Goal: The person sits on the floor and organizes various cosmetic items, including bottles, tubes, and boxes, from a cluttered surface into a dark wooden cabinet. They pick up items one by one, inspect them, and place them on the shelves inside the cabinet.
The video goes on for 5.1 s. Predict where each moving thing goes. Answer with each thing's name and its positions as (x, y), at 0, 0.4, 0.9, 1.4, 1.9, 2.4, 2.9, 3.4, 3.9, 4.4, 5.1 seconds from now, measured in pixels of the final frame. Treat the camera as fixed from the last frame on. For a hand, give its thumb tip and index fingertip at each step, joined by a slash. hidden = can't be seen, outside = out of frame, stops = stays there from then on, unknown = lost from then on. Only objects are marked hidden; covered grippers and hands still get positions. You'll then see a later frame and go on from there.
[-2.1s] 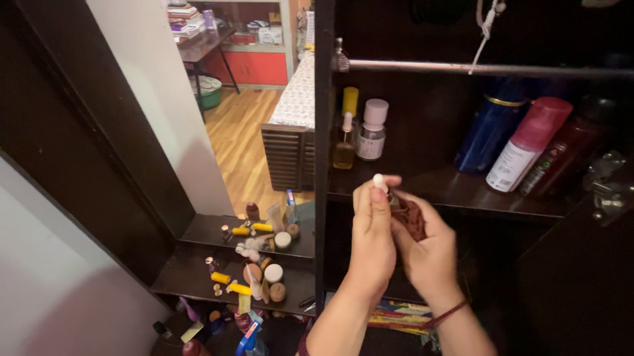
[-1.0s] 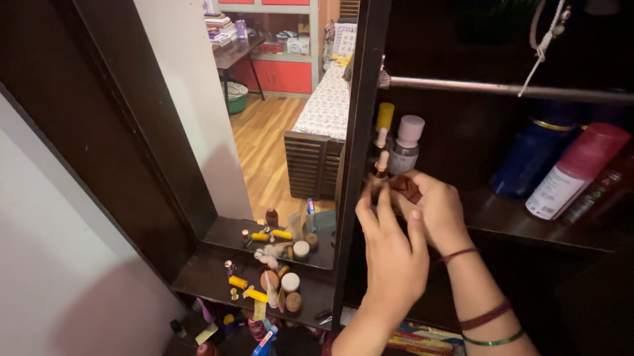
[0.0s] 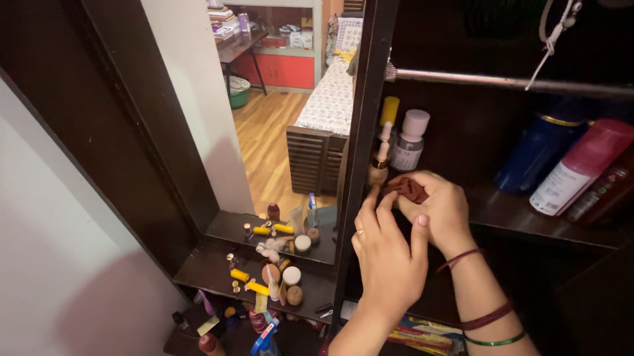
brown cloth: (407, 189) (413, 192) (424, 244) (364, 315) (323, 351) (325, 341) hidden hidden hidden outside (299, 350)
blue spray bottle: (266, 342) (266, 342) (266, 342) (266, 342) (266, 342) (266, 342) (277, 337) (298, 333) (314, 325) (313, 330) (313, 330)
left hand: (423, 220)/(390, 193) (431, 226)/(389, 197) (422, 274)/(401, 234) (341, 312)/(338, 302) (306, 351)/(303, 345) outside outside/(274, 334) (306, 352)/(293, 327) (310, 348)/(304, 326) (260, 309)/(250, 291) (267, 327)/(259, 328)
right hand: (396, 196)/(396, 182) (399, 199)/(398, 185) (410, 239)/(412, 225) (352, 308)/(348, 294) (314, 353)/(310, 338) (315, 344)/(316, 331) (314, 335)/(310, 319) (331, 326)/(330, 319) outside (291, 353)/(290, 347) (297, 352)/(294, 340)

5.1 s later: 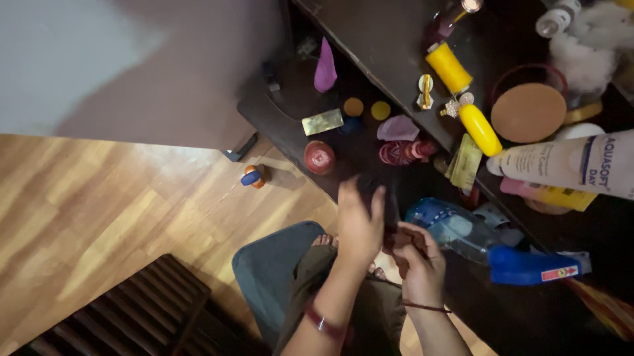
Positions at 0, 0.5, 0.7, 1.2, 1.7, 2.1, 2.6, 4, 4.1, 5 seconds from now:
brown cloth: (404, 244) (404, 259) (407, 296) outside outside (369, 323) (338, 276) (383, 209) (381, 210) (575, 209)
red nail polish bottle with black cap: (371, 194) (361, 241) (358, 251) (355, 288) (363, 277) (353, 259) (304, 220) hidden hidden hidden
black rectangular perfume bottle with gold top: (322, 124) (322, 124) (322, 124) (322, 124) (322, 124) (322, 124) (322, 124) (310, 127) (306, 130) (225, 193)
left hand: (380, 189)/(361, 178) (345, 238)/(365, 230) (341, 260)/(360, 243) (323, 331)/(361, 306) (343, 329)/(378, 313) (307, 278)/(349, 265) (234, 233)/(279, 216) (296, 140)/(297, 107) (294, 141)/(293, 112) (236, 215)/(215, 201)
right hand: (400, 246)/(402, 225) (412, 273)/(409, 233) (415, 312)/(407, 266) outside outside/(379, 326) (370, 323)/(373, 299) (337, 271)/(338, 257) (365, 199)/(382, 210) (364, 200)/(375, 205) (577, 192)/(614, 198)

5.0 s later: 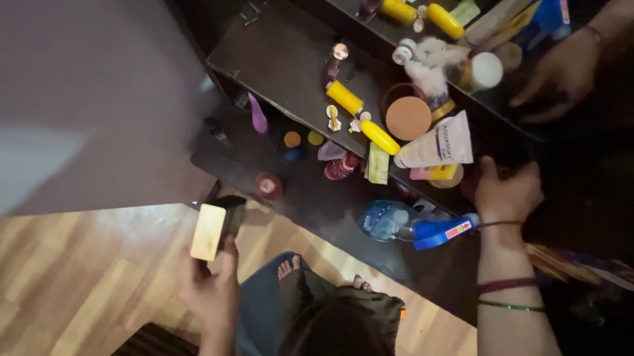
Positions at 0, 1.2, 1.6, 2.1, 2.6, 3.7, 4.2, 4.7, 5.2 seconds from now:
brown cloth: (485, 176) outside outside hidden hidden hidden hidden hidden hidden
black rectangular perfume bottle with gold top: (216, 226) outside outside hidden hidden hidden hidden hidden hidden
left hand: (229, 242)/(209, 235) outside outside unknown
right hand: (483, 163)/(508, 162) outside outside unknown

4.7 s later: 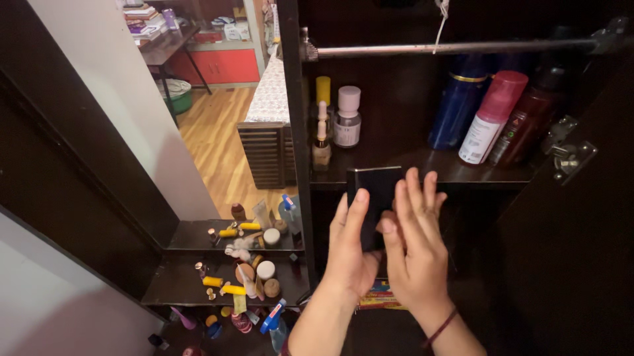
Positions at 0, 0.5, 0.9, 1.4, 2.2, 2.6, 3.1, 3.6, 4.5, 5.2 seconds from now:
brown cloth: (387, 223) (421, 198) (394, 205) (375, 228) (408, 197) (385, 172) (391, 170) (387, 182) (398, 194) (448, 182)
black rectangular perfume bottle with gold top: (374, 203) (384, 219) (375, 213) (363, 218) (390, 186) (369, 174) (373, 197) (374, 201) (375, 188) (401, 181)
left hand: (359, 194)/(374, 190) (384, 212)/(390, 204) (357, 197)/(363, 183) (345, 200)/(373, 198) (384, 181)/(376, 157) (359, 174)/(388, 167) (361, 185)/(385, 176) (364, 190)/(387, 183) (367, 172)/(375, 173) (390, 172)/(395, 160)
right hand: (387, 218)/(401, 179) (400, 189)/(400, 176) (390, 237)/(389, 211) (386, 231)/(382, 200) (413, 199)/(416, 164) (387, 204)/(395, 168) (390, 192)/(393, 165) (388, 202)/(394, 172) (398, 209)/(403, 178) (449, 205)/(478, 166)

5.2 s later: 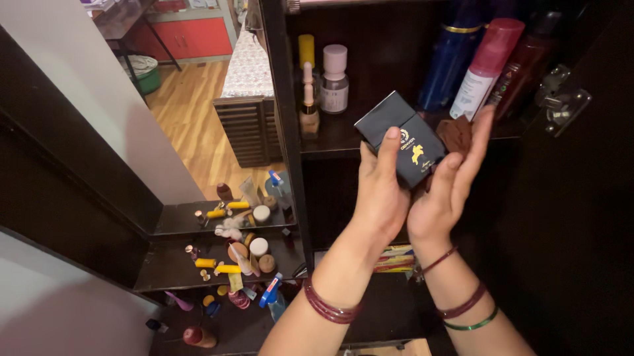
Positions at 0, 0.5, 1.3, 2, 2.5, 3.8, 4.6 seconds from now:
brown cloth: (455, 135) (443, 170) (441, 144) (437, 98) (438, 95) hidden (426, 164)
black rectangular perfume bottle with gold top: (401, 139) (408, 133) (407, 115) (414, 72) (414, 66) (408, 51) (409, 64)
left hand: (390, 130)/(393, 118) (412, 137)/(402, 117) (407, 117)/(380, 82) (395, 93)/(382, 52) (394, 91)/(382, 58) (394, 101)/(382, 66) (398, 132)/(409, 117)
right hand: (459, 159)/(485, 116) (459, 138)/(452, 114) (416, 134)/(418, 122) (418, 98)/(438, 76) (421, 88)/(437, 78) (409, 108)/(402, 76) (416, 156)/(414, 150)

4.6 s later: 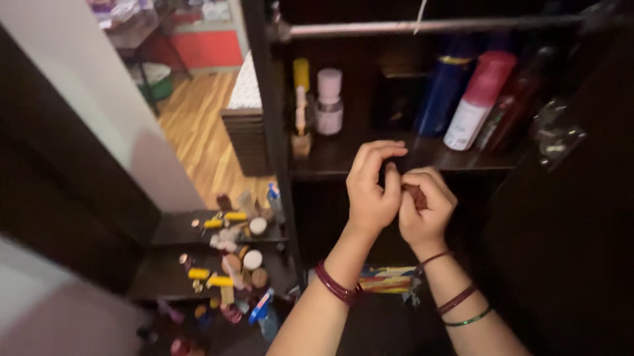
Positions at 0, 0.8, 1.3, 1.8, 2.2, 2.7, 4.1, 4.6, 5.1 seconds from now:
brown cloth: (416, 196) (308, 292) (248, 305) (240, 287) (193, 315) (192, 306) (208, 324) (247, 298) (271, 280)
clear nail polish bottle with black cap: hidden (136, 340) (136, 340) (136, 340) (136, 340) hidden (198, 349) (230, 305) (257, 273)
left hand: (389, 164)/(400, 151) (297, 292)/(291, 277) (223, 338)/(218, 315) outside/(163, 336) (183, 353)/(167, 336) (170, 335)/(154, 327) outside/(196, 348) (224, 319)/(218, 313) (308, 308)/(315, 306)
right hand: (407, 187)/(405, 182) (301, 290)/(299, 284) (247, 308)/(242, 299) (237, 288)/(232, 281) (190, 320)/(183, 313) (193, 309)/(182, 299) (202, 333)/(197, 323) (235, 309)/(234, 298) (261, 278)/(265, 266)

